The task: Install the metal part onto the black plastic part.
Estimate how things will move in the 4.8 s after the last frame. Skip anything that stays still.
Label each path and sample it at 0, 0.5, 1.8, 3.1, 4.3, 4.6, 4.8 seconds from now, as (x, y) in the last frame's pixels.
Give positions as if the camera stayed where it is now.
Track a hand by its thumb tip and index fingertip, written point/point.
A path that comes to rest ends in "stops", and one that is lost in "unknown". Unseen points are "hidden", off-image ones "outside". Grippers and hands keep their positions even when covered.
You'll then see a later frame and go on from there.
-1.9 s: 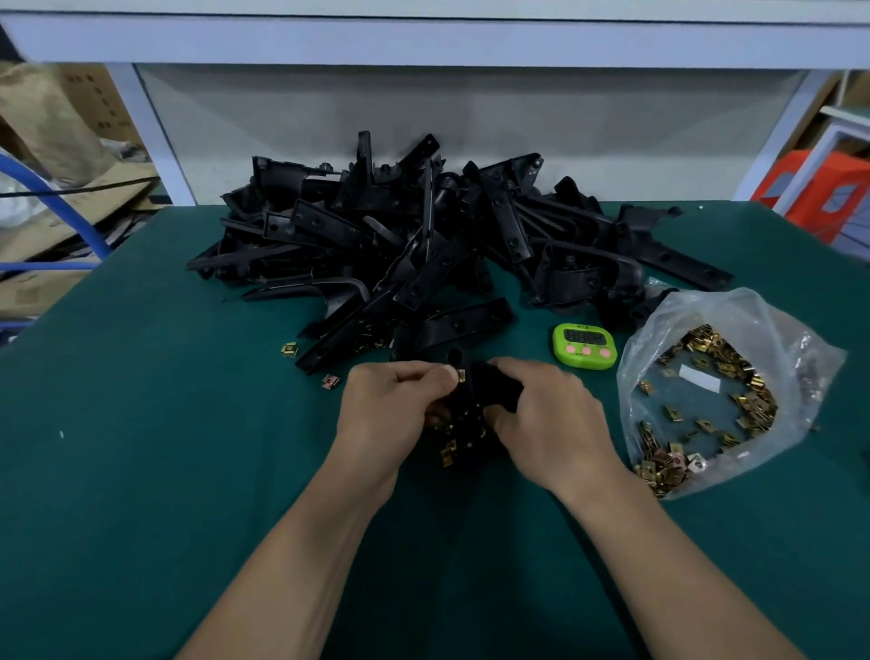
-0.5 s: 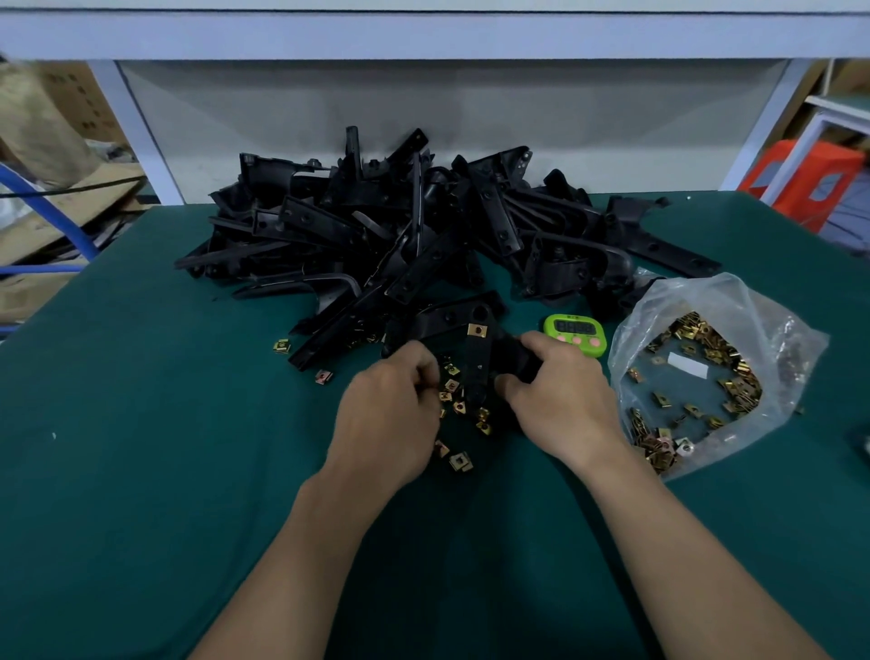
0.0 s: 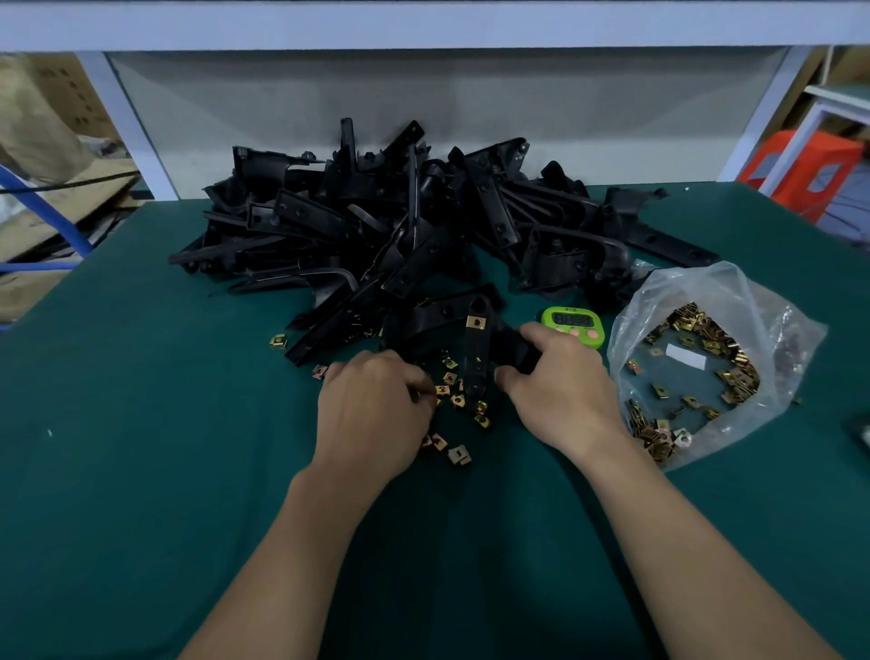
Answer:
black plastic bracket: (500, 346) (501, 345) (496, 345) (480, 354) (474, 336) (582, 298) (787, 335)
brass clip nut: (476, 323) (476, 322) (468, 323) (445, 342) (432, 315) (505, 253) (711, 266)
left hand: (432, 388)/(433, 385) (424, 349)/(441, 362) (448, 358)/(464, 379) (467, 377)/(432, 306) (457, 327)/(457, 360) (528, 262)/(530, 278) (727, 284)/(739, 295)
right hand: (499, 365)/(506, 355) (499, 365)/(507, 354) (484, 368)/(483, 334) (482, 376)/(484, 352) (476, 368)/(477, 344) (610, 384)/(592, 337) (827, 417)/(788, 364)

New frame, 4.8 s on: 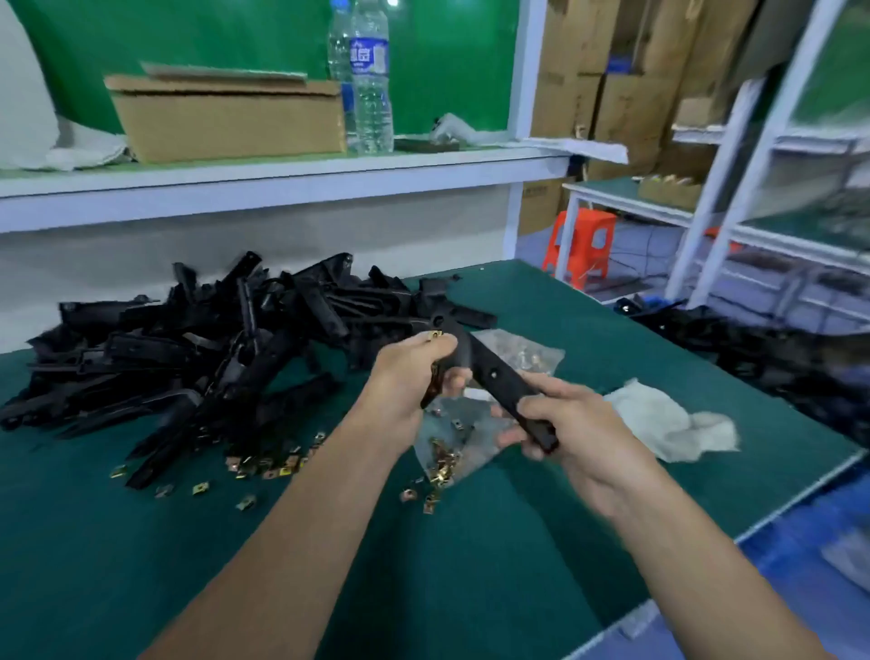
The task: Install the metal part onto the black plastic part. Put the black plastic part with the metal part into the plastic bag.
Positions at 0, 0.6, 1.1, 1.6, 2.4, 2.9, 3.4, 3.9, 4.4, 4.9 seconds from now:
black plastic bracket: (487, 367) (820, 420) hidden hidden hidden hidden hidden hidden hidden hidden
black plastic bracket: (290, 401) hidden hidden hidden (274, 394) (269, 374) (283, 414) (328, 415) (321, 425) (298, 432)
left hand: (452, 343)/(458, 348) (766, 365)/(763, 398) (713, 333)/(716, 357) (477, 304)/(485, 321) (298, 448)/(301, 428) (275, 436)/(249, 396) (261, 426)/(279, 442) (311, 472)/(318, 446) (264, 438)/(282, 455) (283, 439)/(294, 450)
right hand: (515, 412)/(491, 385) outside/(852, 436) (687, 358)/(674, 343) (471, 348)/(445, 338) (329, 391)/(311, 388) (308, 385)/(315, 411) (317, 441)/(321, 425) (341, 427)/(352, 432) (343, 445)/(339, 436) (305, 451)/(308, 457)

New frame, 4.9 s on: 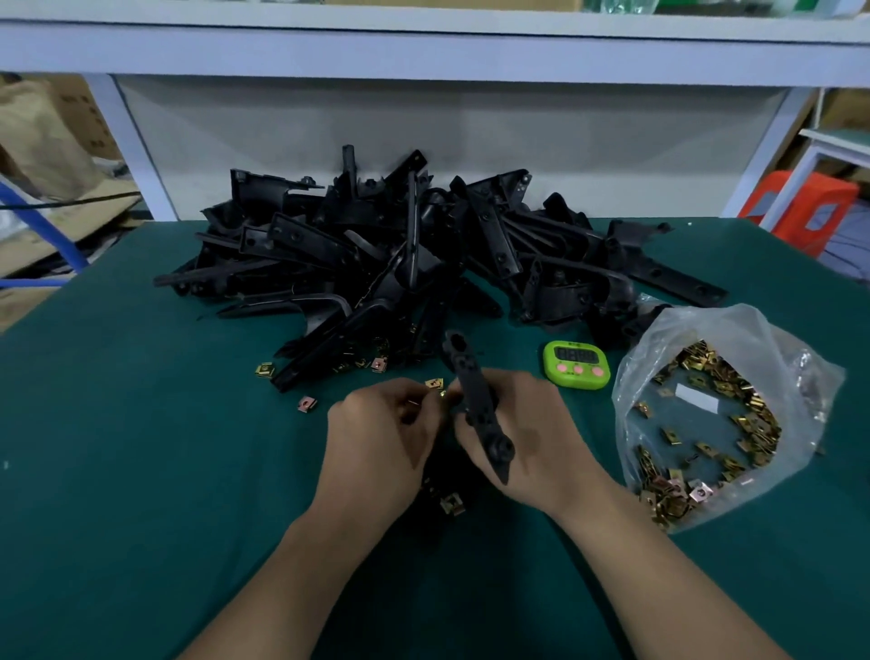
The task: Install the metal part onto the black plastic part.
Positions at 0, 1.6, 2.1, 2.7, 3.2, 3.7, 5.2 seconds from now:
black plastic bracket: (477, 401) hidden hidden (508, 396) (490, 396) (513, 363) (486, 404)
brass clip nut: hidden hidden hidden hidden hidden (470, 405) (451, 395)
left hand: (434, 392)/(446, 410) (462, 397)/(444, 411) (458, 409)/(453, 402) (393, 394)/(403, 390) (425, 413)/(433, 409) (467, 425)/(471, 385) (444, 395)/(445, 380)

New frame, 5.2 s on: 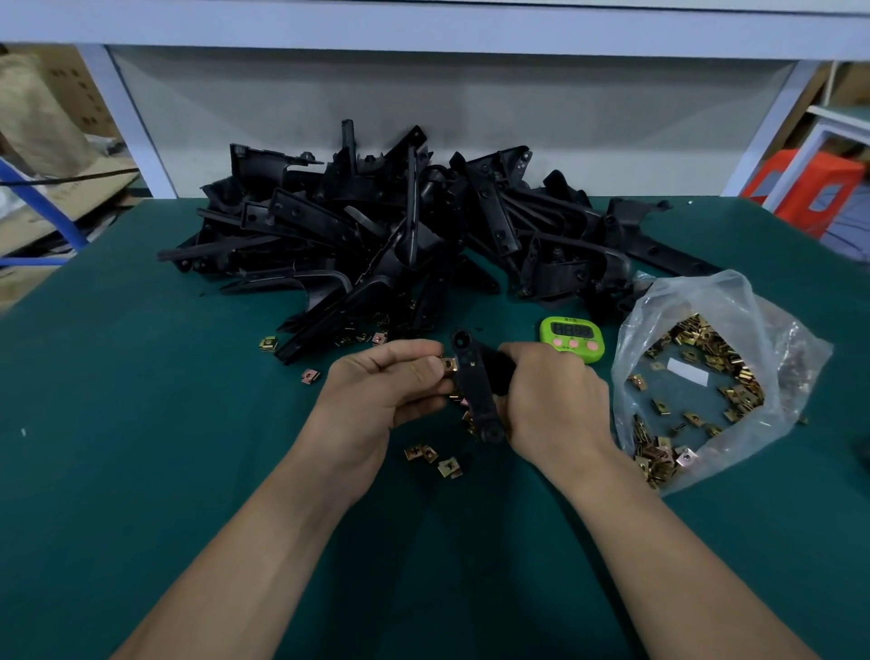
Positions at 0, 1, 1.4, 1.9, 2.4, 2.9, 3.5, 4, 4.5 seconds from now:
black plastic bracket: (484, 377) (479, 378) (460, 367) (454, 354) (500, 334) (501, 335) (506, 346) (509, 346) (514, 341)
brass clip nut: (450, 365) (449, 364) (436, 363) (419, 345) (484, 312) (483, 310) (510, 293) (535, 304) (535, 289)
left hand: (442, 365)/(444, 351) (440, 363)/(439, 341) (464, 366)/(444, 347) (438, 346)/(427, 390) (476, 428)/(490, 410) (450, 386)/(453, 399) (446, 372)/(452, 373) (469, 380)/(468, 363) (457, 365)/(456, 379)
right hand: (509, 391)/(500, 372) (509, 390)/(496, 375) (486, 397)/(489, 390) (443, 377)/(454, 362) (494, 354)/(510, 355) (491, 354)/(508, 360) (465, 395)/(477, 401) (463, 387)/(463, 391) (455, 392)/(467, 394)

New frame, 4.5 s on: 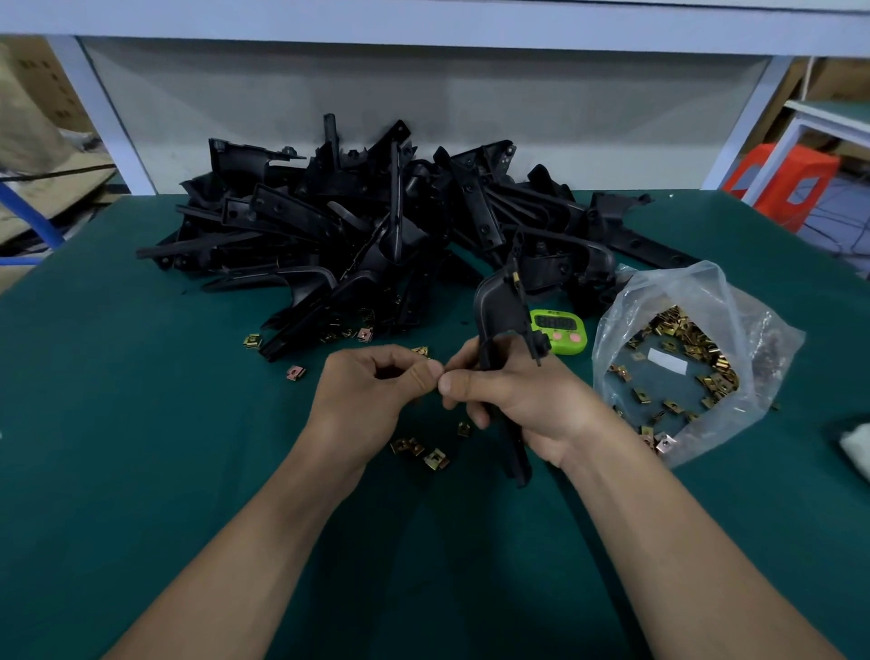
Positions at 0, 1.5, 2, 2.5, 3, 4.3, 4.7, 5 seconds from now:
black plastic bracket: (498, 333) (505, 337) (506, 333) (515, 329) (484, 360) (476, 356) stops
brass clip nut: (517, 282) (545, 288) (555, 286) (566, 283) (469, 323) (463, 331) stops
left hand: (440, 359)/(441, 372) (450, 364)/(442, 362) (446, 356)/(438, 366) (450, 365)/(456, 382) (414, 384)/(424, 385) (433, 352)/(443, 343) (432, 362)/(450, 374) (446, 401)/(450, 375)
right hand: (439, 385)/(451, 386) (449, 386)/(466, 377) (448, 381)/(463, 373) (457, 389)/(471, 374) (458, 406)/(478, 407) (475, 367)/(488, 356) (485, 371)/(493, 365) (485, 379)/(491, 368)

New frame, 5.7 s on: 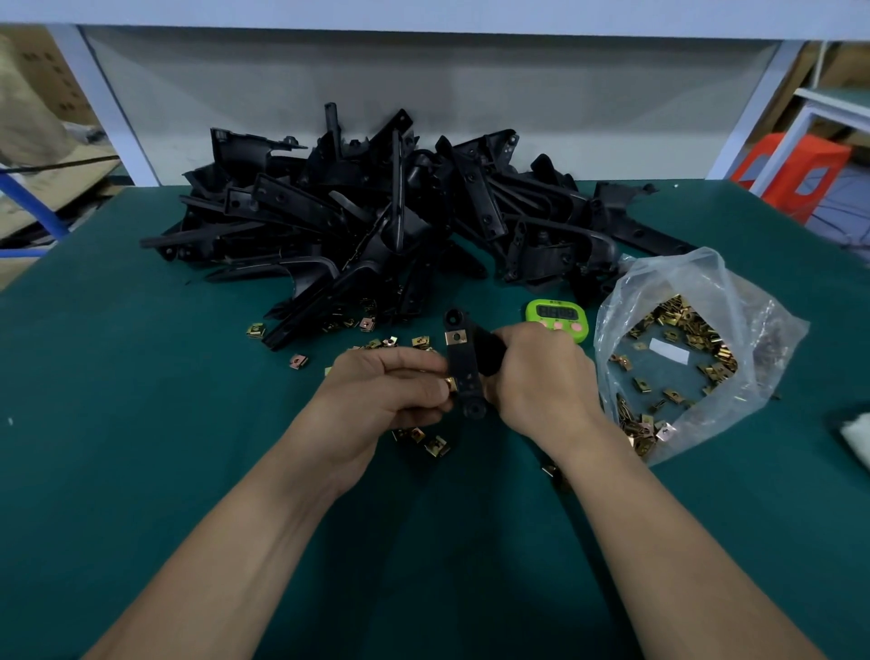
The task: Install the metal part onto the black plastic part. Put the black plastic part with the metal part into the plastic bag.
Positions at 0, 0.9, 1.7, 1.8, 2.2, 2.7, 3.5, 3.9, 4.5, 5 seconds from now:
black plastic bracket: (472, 358) (468, 359) (468, 360) (467, 359) (464, 332) (456, 331) (483, 333) (782, 337) outside hidden
brass clip nut: (455, 337) (449, 340) (449, 341) (447, 341) (434, 322) (423, 323) (413, 312) (708, 237) hidden hidden
brass clip nut: (450, 385) (454, 386) (467, 389) (465, 389) hidden hidden hidden hidden hidden hidden
left hand: (446, 394)/(447, 373) (452, 394)/(449, 348) (487, 397)/(469, 359) (476, 410)/(468, 362) (436, 355)/(424, 337) (440, 358)/(417, 290) (435, 335)/(420, 317) (733, 271)/(712, 251) outside outside
right hand: (481, 372)/(485, 359) (507, 371)/(491, 351) (483, 383)/(481, 366) (484, 384)/(481, 364) (463, 355)/(470, 324) (458, 354)/(466, 334) (470, 372)/(485, 381) (807, 423)/(777, 384) outside outside

